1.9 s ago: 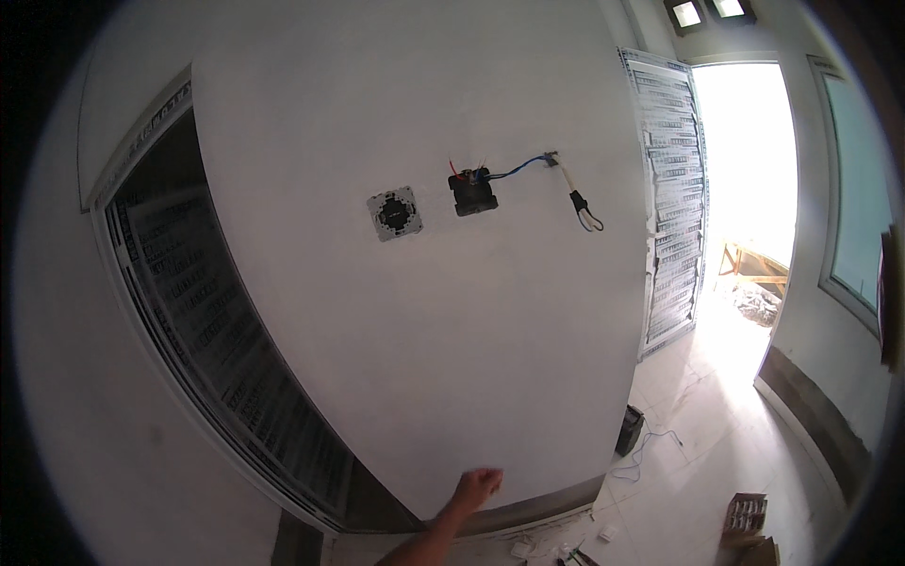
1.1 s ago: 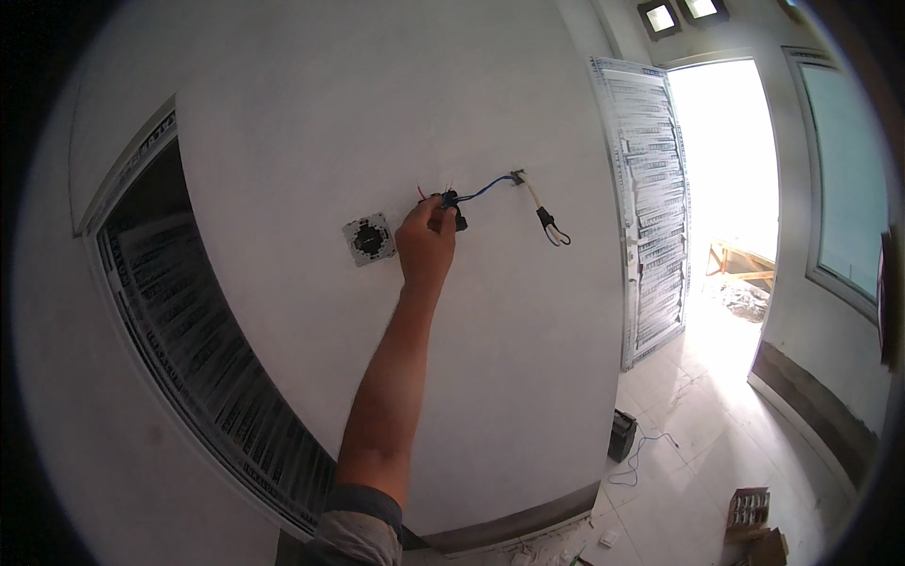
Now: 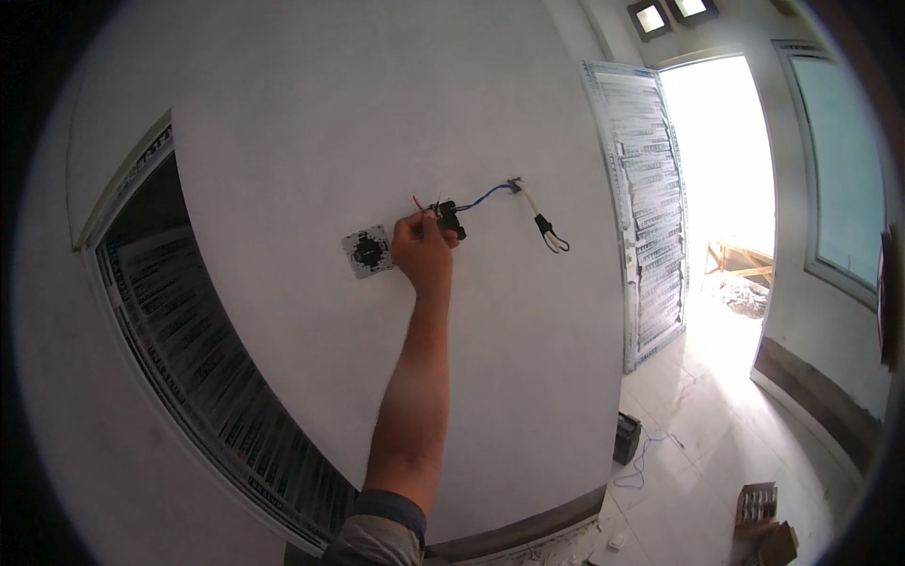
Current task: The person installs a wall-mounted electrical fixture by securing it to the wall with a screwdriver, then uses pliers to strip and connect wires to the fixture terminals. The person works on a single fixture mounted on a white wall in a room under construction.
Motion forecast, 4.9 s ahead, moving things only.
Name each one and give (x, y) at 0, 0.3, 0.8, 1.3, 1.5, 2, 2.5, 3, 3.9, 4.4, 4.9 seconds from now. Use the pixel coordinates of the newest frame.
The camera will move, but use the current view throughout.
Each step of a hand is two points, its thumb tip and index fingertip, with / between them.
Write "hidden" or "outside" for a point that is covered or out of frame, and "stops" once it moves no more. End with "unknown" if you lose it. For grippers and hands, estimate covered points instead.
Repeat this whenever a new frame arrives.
left hand: (430, 210)/(429, 213) (437, 214)/(435, 216) (431, 228)/(425, 228) (436, 238)/(431, 234) (441, 239)/(432, 231) (444, 238)/(433, 226) (444, 238)/(438, 229) (435, 229)/(429, 224) (442, 229)/(435, 220) (442, 220)/(443, 207) (439, 228)/(439, 223)

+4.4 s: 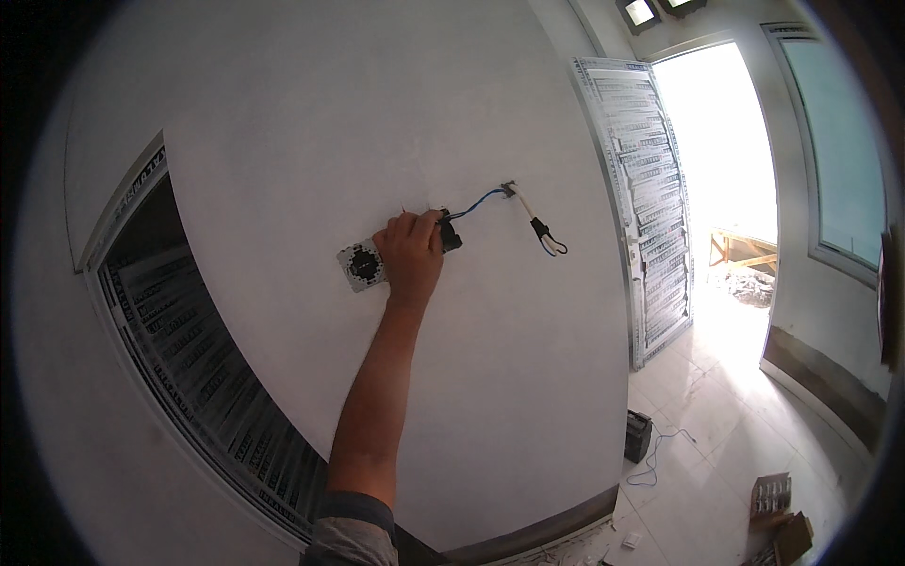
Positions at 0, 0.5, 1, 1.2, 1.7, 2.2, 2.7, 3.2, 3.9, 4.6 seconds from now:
black wire: hidden hidden hidden hidden (479, 205) (470, 208) (476, 244) (467, 262) (462, 246) (462, 246)
left hand: (435, 228)/(436, 215) (434, 236)/(433, 231) (448, 250)/(444, 245) (479, 265)/(473, 262) (474, 209)/(483, 206) (465, 210)/(471, 208) (475, 232)/(475, 231) (464, 249)/(469, 262) (559, 526)/(555, 527) outside

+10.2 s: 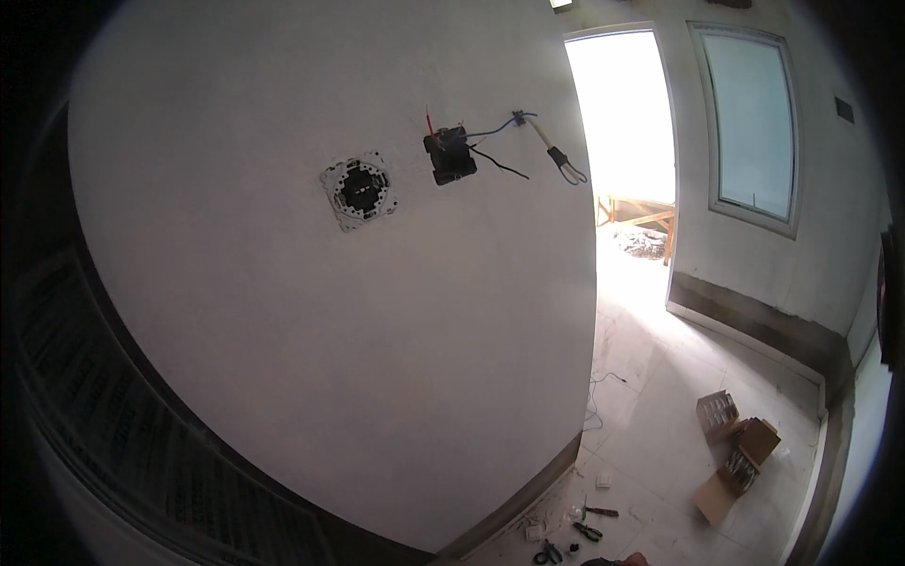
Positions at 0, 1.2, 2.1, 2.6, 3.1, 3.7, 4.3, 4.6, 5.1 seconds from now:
green-handled long screwdriver: hidden hidden hidden hidden hidden (560, 365) (515, 181) (502, 159) (498, 136)
black wire: (499, 164) (499, 164) (499, 164) (496, 176) (459, 196) (447, 165) (441, 180) (447, 192) (447, 194)
blue wire: (498, 129) (498, 129) (498, 129) (498, 129) (498, 129) (498, 129) (498, 129) (498, 129) (481, 135)
left hand: outside outside (497, 315)/(490, 305) (472, 177)/(448, 176) (440, 200)/(429, 182) (429, 200)/(422, 173) (425, 199)/(413, 183) (431, 176)/(413, 163) (432, 166)/(429, 146)
right hand: (608, 565)/outside outside (640, 521)/(646, 517) (637, 520)/(640, 513) (645, 505)/(641, 504) (558, 387)/(559, 389) (495, 193)/(479, 187) (479, 164)/(469, 156) (471, 141)/(466, 143)

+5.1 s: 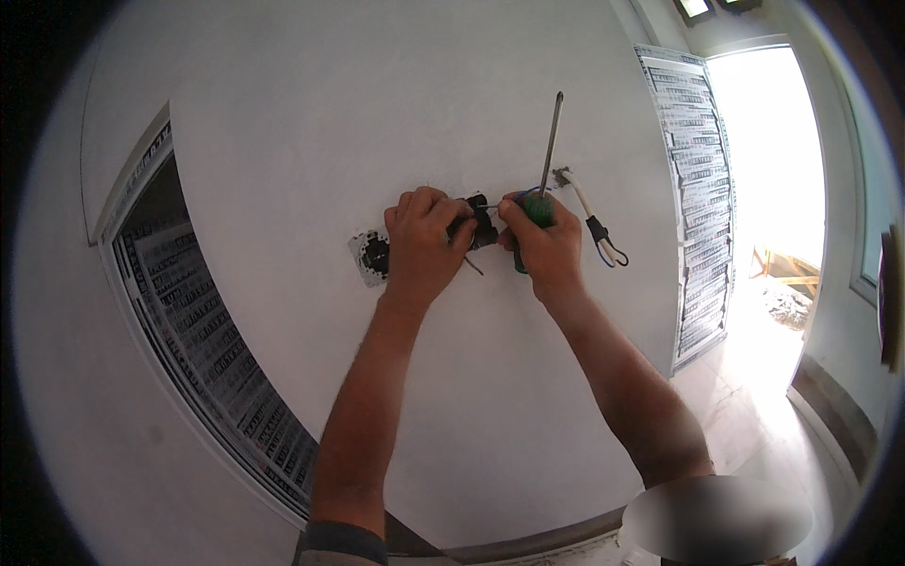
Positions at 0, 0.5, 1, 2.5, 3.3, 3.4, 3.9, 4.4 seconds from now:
left hand: (469, 227)/(465, 208) (457, 222)/(441, 203) (457, 230)/(453, 210) stops

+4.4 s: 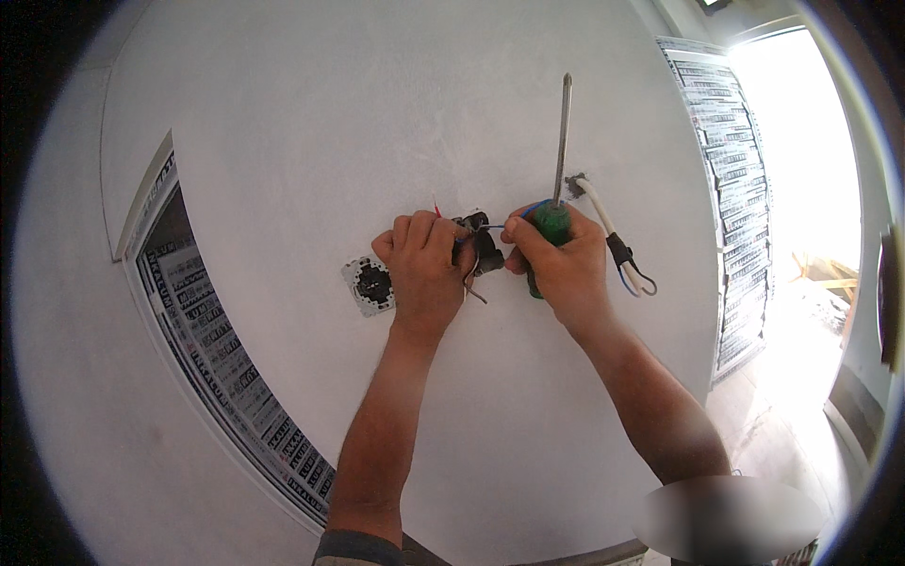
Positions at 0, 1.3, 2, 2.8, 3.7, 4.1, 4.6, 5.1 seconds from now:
green-handled long screwdriver: (556, 207) (550, 198) (554, 205) (570, 176) outside outside outside outside
blue wire: (502, 226) (505, 218) (509, 221) (523, 202) hidden hidden hidden hidden
left hand: (467, 247)/(461, 234) (473, 227)/(454, 235) (466, 265)/(457, 254) (485, 289)/(483, 271) (495, 531)/(499, 526) outside outside outside
right hand: (512, 220)/(513, 228) (513, 206)/(515, 216) (516, 214)/(522, 226) (527, 191)/(531, 195) outside outside outside outside

